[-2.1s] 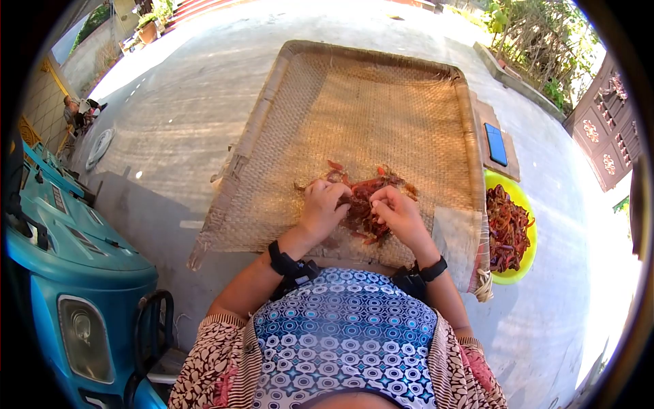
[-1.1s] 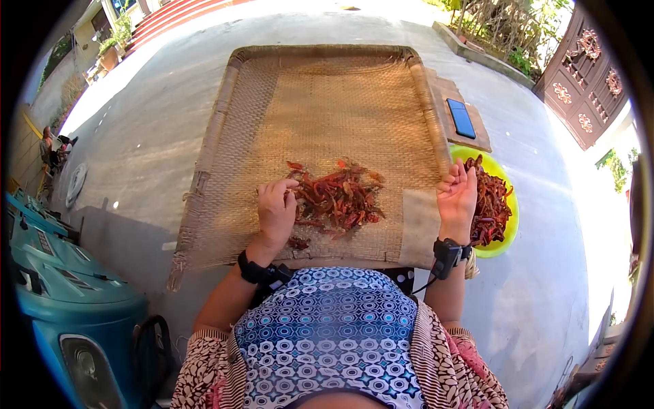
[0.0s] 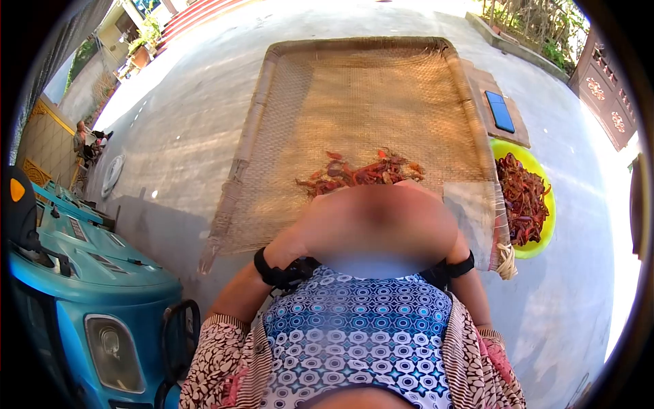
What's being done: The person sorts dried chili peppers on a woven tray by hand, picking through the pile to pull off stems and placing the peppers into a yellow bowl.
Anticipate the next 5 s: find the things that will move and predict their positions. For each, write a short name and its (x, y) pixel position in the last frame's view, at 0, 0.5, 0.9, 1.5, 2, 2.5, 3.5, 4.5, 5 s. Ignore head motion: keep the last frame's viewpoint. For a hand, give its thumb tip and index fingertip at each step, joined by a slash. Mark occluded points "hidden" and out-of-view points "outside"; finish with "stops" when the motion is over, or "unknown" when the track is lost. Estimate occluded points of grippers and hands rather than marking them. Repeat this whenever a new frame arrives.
dark shriveled dried chili: (371, 212) (412, 197) (501, 164) hidden hidden hidden hidden hidden hidden
dark red dried chili: hidden hidden (313, 186) (364, 194) (482, 155) hidden hidden hidden hidden
left hand: (362, 216)/(361, 209) (343, 194)/(343, 184) (306, 190)/(307, 183) (360, 201)/(360, 196) (325, 197)/(325, 185) (336, 196)/(333, 188) (316, 184)/(315, 173) (359, 199)/(357, 191) (369, 169)/(364, 165)
right hand: (396, 202)/(393, 198) (417, 180)/(412, 186) (501, 170)/(492, 162) (367, 201)/(371, 203) (493, 163)/(479, 162) (432, 177)/(426, 172) (523, 182)/(508, 170) (403, 182)/(402, 187) (507, 176)/(497, 167)

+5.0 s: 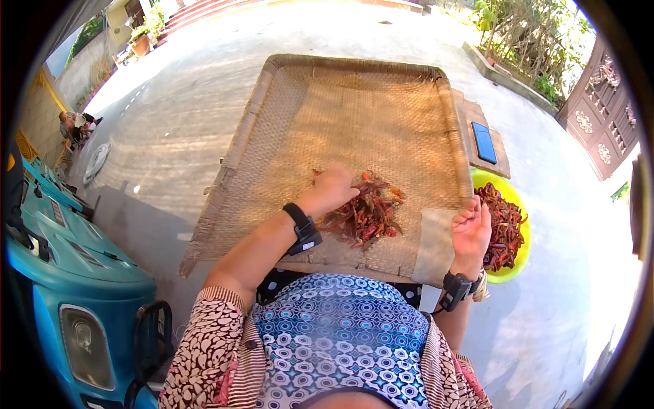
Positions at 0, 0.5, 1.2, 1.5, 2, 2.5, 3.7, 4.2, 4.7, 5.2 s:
long pointed red dried chili: hidden (360, 194) (378, 209) (377, 211) (503, 199) hidden hidden hidden hidden hidden
dark red dried chili: hidden hidden hidden hidden hidden (353, 217) (367, 220) hidden hidden hidden
left hand: (353, 189)/(349, 185) (358, 202)/(360, 191) (374, 218)/(376, 206) (373, 219)/(373, 204) (350, 226)/(355, 215) (353, 222)/(353, 214) (354, 224)/(356, 216) (345, 222)/(344, 213) (359, 231)/(356, 226) (358, 232)/(356, 225)
right hand: (485, 205)/(477, 196) (417, 202)/(411, 199) (382, 213)/(379, 204) (383, 213)/(380, 210) (504, 217)/(494, 202) (444, 200)/(437, 196) (386, 222)/(382, 220) (502, 207)/(492, 198) (380, 224)/(378, 221) (380, 220)/(380, 222)

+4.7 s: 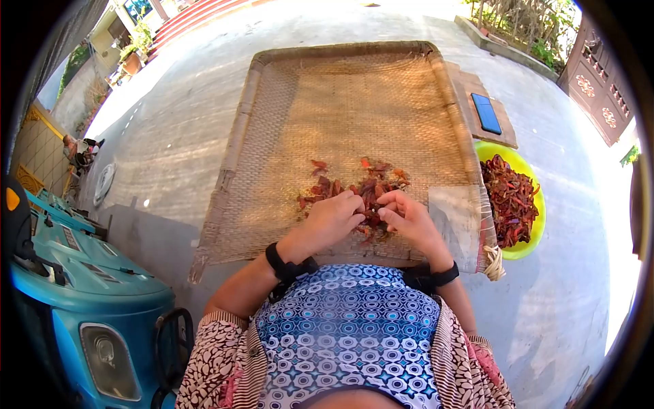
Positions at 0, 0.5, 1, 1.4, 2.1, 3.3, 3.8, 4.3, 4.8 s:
red dried chili: (370, 210) (370, 211) (490, 172) hidden hidden hidden hidden hidden hidden
left hand: (362, 218)/(358, 214) (361, 219)/(358, 213) (343, 214)/(343, 201) (346, 210)/(343, 201) (346, 211)/(340, 205) (355, 213)/(354, 207) (356, 214)/(355, 209) (356, 216)/(356, 211) (356, 219)/(357, 212)
right hand: (382, 209)/(380, 206) (382, 205)/(382, 206) (497, 174)/(490, 171) (483, 180)/(479, 176) (405, 191)/(397, 191) (375, 209)/(371, 203) (372, 213)/(371, 208) stops

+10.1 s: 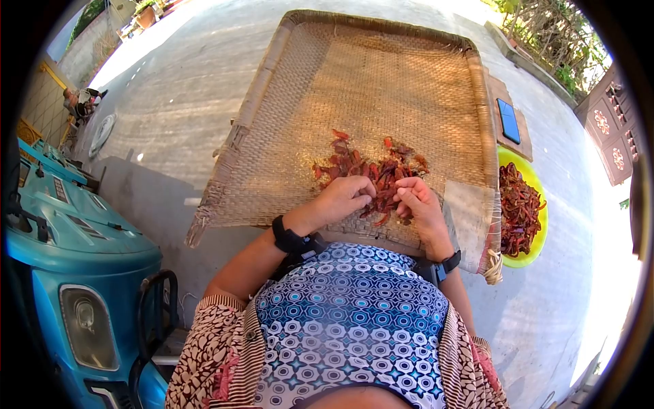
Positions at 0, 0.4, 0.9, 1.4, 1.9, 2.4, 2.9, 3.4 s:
slender deep red dried chili: (385, 194) (386, 194) (386, 192) (400, 185) (520, 173) hidden hidden hidden
left hand: (371, 200)/(371, 195) (373, 201)/(372, 196) (372, 198)/(373, 195) (362, 178)/(363, 173) (362, 184)/(366, 180) (358, 182)/(358, 173) (368, 182)/(360, 175) (368, 176)/(365, 183)

